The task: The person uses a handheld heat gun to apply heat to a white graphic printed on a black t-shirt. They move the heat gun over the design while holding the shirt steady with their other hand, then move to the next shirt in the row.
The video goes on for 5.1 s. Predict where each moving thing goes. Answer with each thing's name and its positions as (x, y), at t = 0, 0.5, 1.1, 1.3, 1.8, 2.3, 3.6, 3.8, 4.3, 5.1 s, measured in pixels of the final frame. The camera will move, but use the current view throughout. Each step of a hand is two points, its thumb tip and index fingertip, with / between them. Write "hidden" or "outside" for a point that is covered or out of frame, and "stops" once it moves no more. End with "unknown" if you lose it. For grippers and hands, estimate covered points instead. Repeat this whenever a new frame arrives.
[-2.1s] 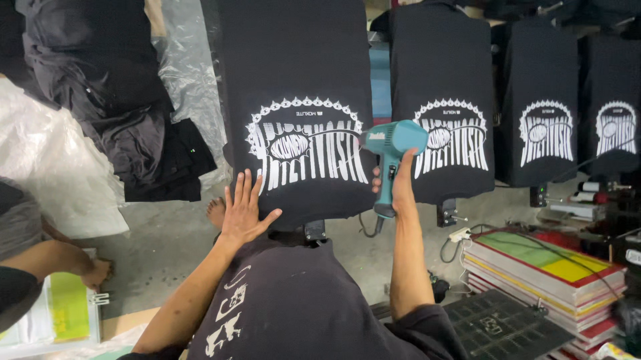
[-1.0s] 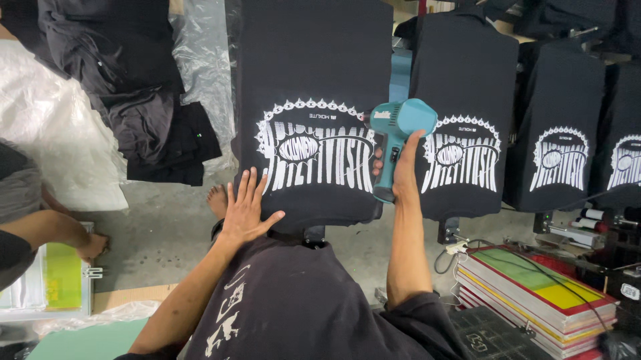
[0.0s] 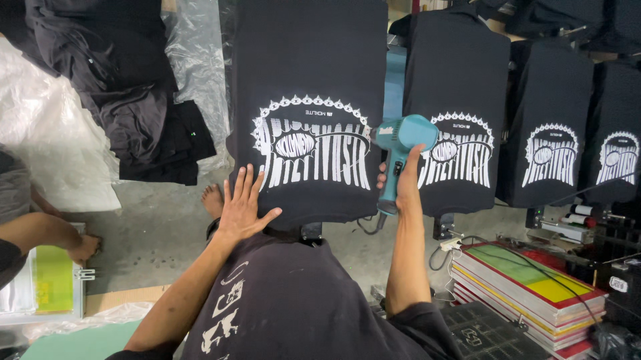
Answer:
teal Makita heat gun: (403, 146) (404, 163) (375, 179) (378, 164) (365, 148) (368, 156) (367, 196) (364, 197) (361, 156) (354, 173)
right hand: (427, 150)/(386, 166) (428, 167)/(387, 183) (403, 182)/(361, 204) (404, 169)/(362, 183) (386, 154)/(347, 169) (389, 159)/(351, 178) (392, 197)/(350, 221) (394, 196)/(350, 222) (392, 159)/(350, 178) (382, 176)/(341, 203)

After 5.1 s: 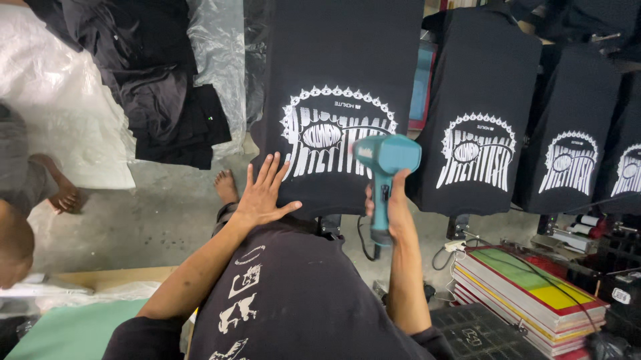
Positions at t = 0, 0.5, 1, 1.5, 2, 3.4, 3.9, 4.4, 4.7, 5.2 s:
teal Makita heat gun: (386, 169) (388, 176) (369, 148) (363, 157) (374, 185) (337, 138) (400, 152) (412, 142) (389, 132) (398, 120)
left hand: (304, 210)/(290, 168) (296, 210)/(281, 165) (276, 206)/(253, 165) (279, 205)/(255, 162) (294, 211)/(281, 165) (281, 211)/(261, 165) (288, 213)/(269, 166) (291, 215)/(273, 168) (289, 212)/(269, 167) (284, 210)/(260, 165)
right hand: (415, 173)/(369, 198) (413, 185)/(368, 204) (408, 150)/(356, 175) (393, 158)/(348, 185) (392, 190)/(355, 214) (371, 134)/(326, 166) (422, 160)/(378, 172) (450, 148)/(394, 164) (423, 135)/(372, 159) (425, 126)/(376, 146)

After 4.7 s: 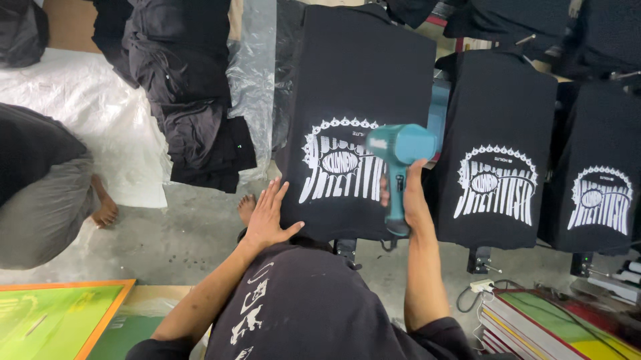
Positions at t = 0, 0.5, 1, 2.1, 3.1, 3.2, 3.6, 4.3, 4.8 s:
teal Makita heat gun: (399, 158) (407, 147) (390, 150) (403, 146) (405, 146) (411, 147) (447, 173) (448, 168) (443, 161)
left hand: (304, 233)/(288, 189) (300, 230)/(281, 187) (309, 231)/(297, 188) (315, 235)/(305, 192) stops
right hand: (430, 161)/(383, 183) (432, 152)/(388, 171) (422, 150)/(379, 172) (430, 150)/(386, 169) (434, 150)/(389, 168) (434, 151)/(393, 167) (473, 180)/(426, 187) (478, 176)/(427, 178) (473, 168)/(424, 176)

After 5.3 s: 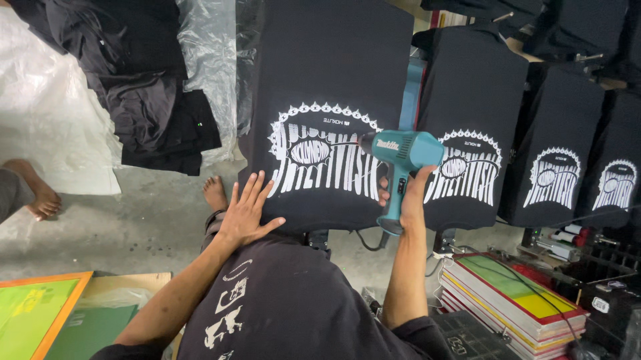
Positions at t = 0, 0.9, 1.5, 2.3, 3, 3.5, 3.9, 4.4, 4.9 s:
teal Makita heat gun: (403, 163) (378, 159) (361, 157) (329, 151) (317, 149) (317, 159) (311, 161) (300, 148) (300, 161)
left hand: (287, 227)/(274, 187) (287, 228)/(274, 187) (287, 227)/(275, 187) (283, 214)/(262, 171) (282, 228)/(262, 181) (280, 226)/(258, 181) (279, 227)/(257, 182) (276, 228)/(253, 184) (276, 227)/(251, 183)
right hand: (437, 169)/(389, 180) (407, 163)/(363, 181) (391, 159)/(347, 180) (360, 150)/(322, 176) (346, 148)/(310, 172) (344, 155)/(309, 180) (341, 157)/(306, 183) (333, 145)/(298, 173) (329, 157)/(297, 186)

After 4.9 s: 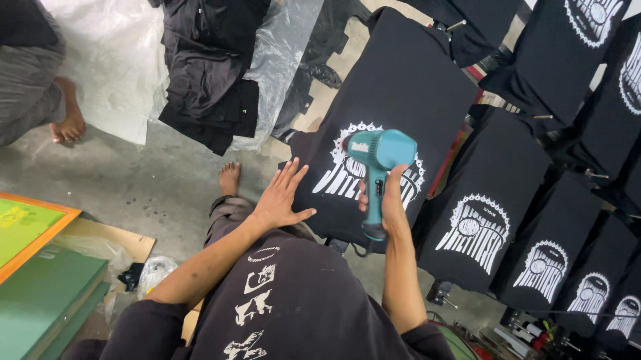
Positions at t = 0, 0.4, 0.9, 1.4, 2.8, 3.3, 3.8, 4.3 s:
teal Makita heat gun: (380, 163) (376, 170) (374, 181) (372, 172) (395, 184) (402, 181) (401, 190) (404, 195)
left hand: (315, 220)/(308, 172) (316, 219)/(307, 170) (315, 210)/(303, 168) (313, 206)/(300, 167) (320, 221)/(317, 179) stops
right hand: (411, 168)/(364, 185) (407, 174)/(362, 192) (405, 185)/(361, 206) (405, 175)/(360, 196) (421, 192)/(377, 202) (430, 190)/(383, 197) (432, 198)/(385, 207) (434, 202)/(387, 211)

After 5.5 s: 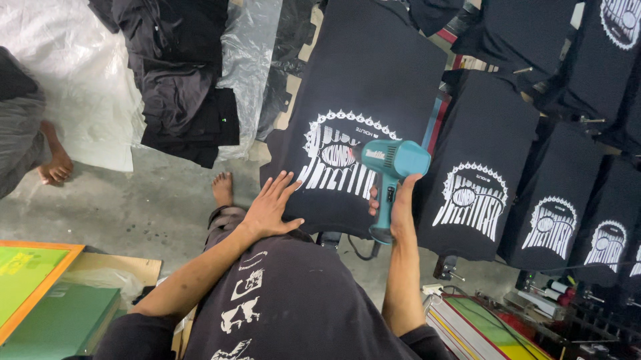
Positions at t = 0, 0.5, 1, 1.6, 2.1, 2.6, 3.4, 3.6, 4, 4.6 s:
teal Makita heat gun: (393, 172) (421, 152) (411, 154) (410, 155) (448, 170) (447, 177) (441, 162) (440, 160) (433, 156) (427, 150)
right hand: (423, 178)/(378, 190) (449, 159)/(400, 169) (444, 159)/(392, 172) (428, 163)/(387, 175) (469, 179)/(421, 182) (472, 186)/(424, 184) (458, 161)/(418, 169) (461, 166)/(414, 169) (456, 165)/(410, 168) (446, 151)/(407, 160)

